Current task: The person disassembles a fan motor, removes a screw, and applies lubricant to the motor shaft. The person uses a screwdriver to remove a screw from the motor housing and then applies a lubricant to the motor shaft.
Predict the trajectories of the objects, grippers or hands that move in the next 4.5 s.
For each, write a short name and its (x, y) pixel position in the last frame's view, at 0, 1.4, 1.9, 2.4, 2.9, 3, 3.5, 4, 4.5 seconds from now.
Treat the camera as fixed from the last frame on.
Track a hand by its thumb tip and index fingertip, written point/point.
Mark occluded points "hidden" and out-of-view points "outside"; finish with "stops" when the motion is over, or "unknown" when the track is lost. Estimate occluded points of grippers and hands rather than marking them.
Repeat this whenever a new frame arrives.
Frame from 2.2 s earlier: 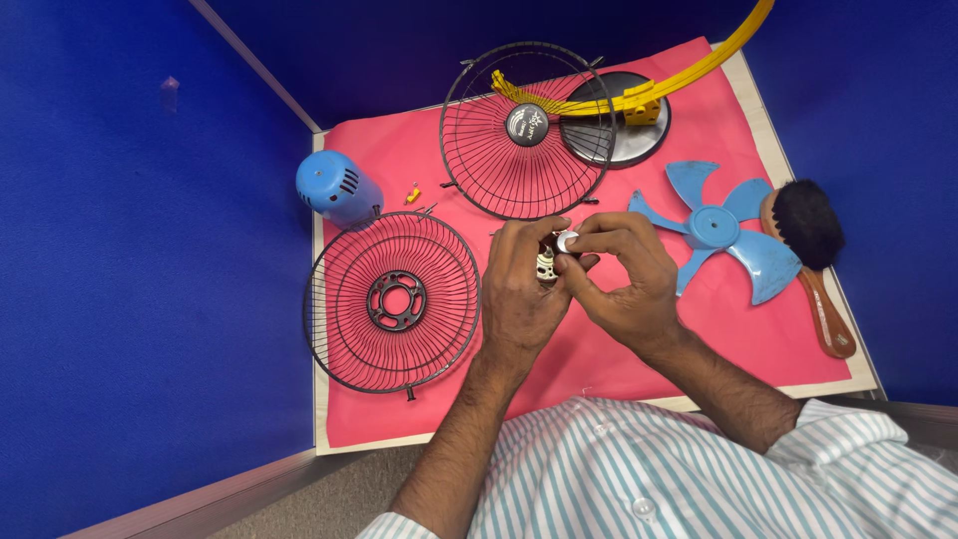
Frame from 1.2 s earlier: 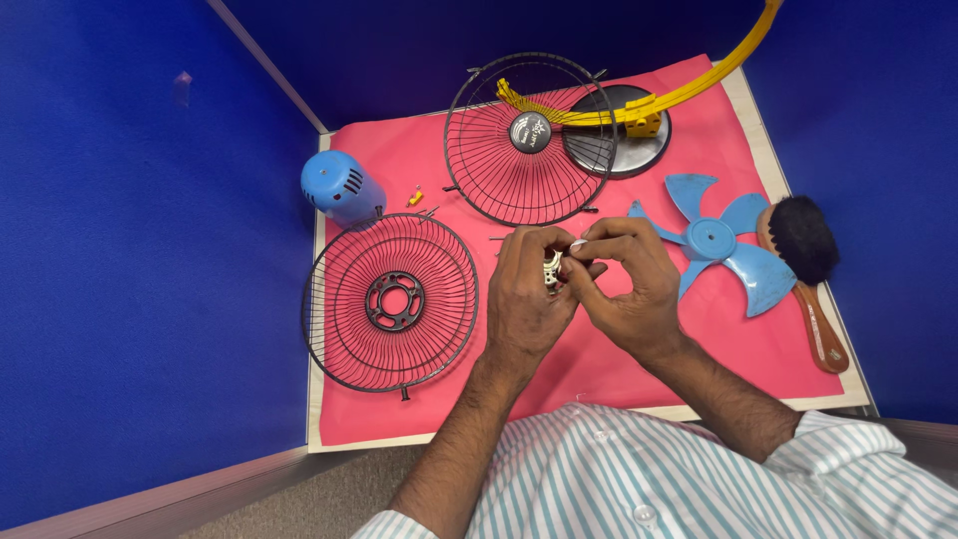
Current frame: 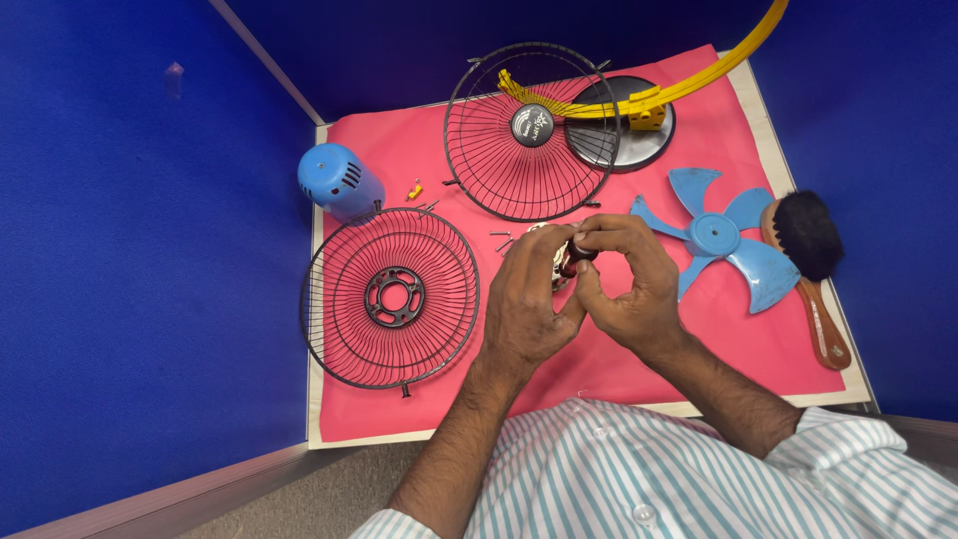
small dark lubricant bottle with white cap: (579, 247) (574, 256) (571, 251) (571, 257) (569, 253) (561, 255) (564, 252) stops
left hand: (588, 276)/(571, 233) (599, 271)/(568, 238) (587, 272)/(562, 231) (590, 275)/(563, 229) (575, 274)/(557, 220) (580, 270)/(551, 219) (573, 272)/(558, 234) (583, 274)/(565, 232) (581, 274)/(568, 232)
right hand: (581, 265)/(584, 239) (563, 271)/(579, 251) (561, 270)/(579, 251) (565, 277)/(578, 252) (564, 271)/(567, 254) (556, 281)/(564, 259) (564, 272)/(575, 249) (564, 272)/(578, 252) (579, 269)/(580, 255)

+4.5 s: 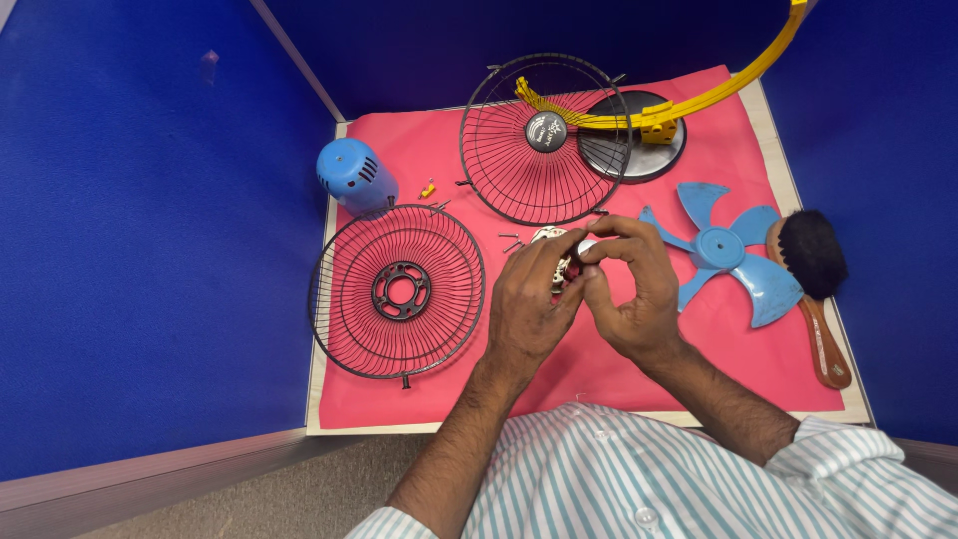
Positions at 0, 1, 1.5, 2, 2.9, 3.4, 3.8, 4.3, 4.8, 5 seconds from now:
right hand: (591, 269)/(593, 254) (587, 272)/(587, 254) (586, 275)/(589, 254) (579, 260)/(597, 245) (579, 274)/(581, 251) (575, 272)/(583, 247) (583, 271)/(587, 249) (586, 265)/(587, 242) (585, 265)/(590, 233) (615, 261)/(591, 235)

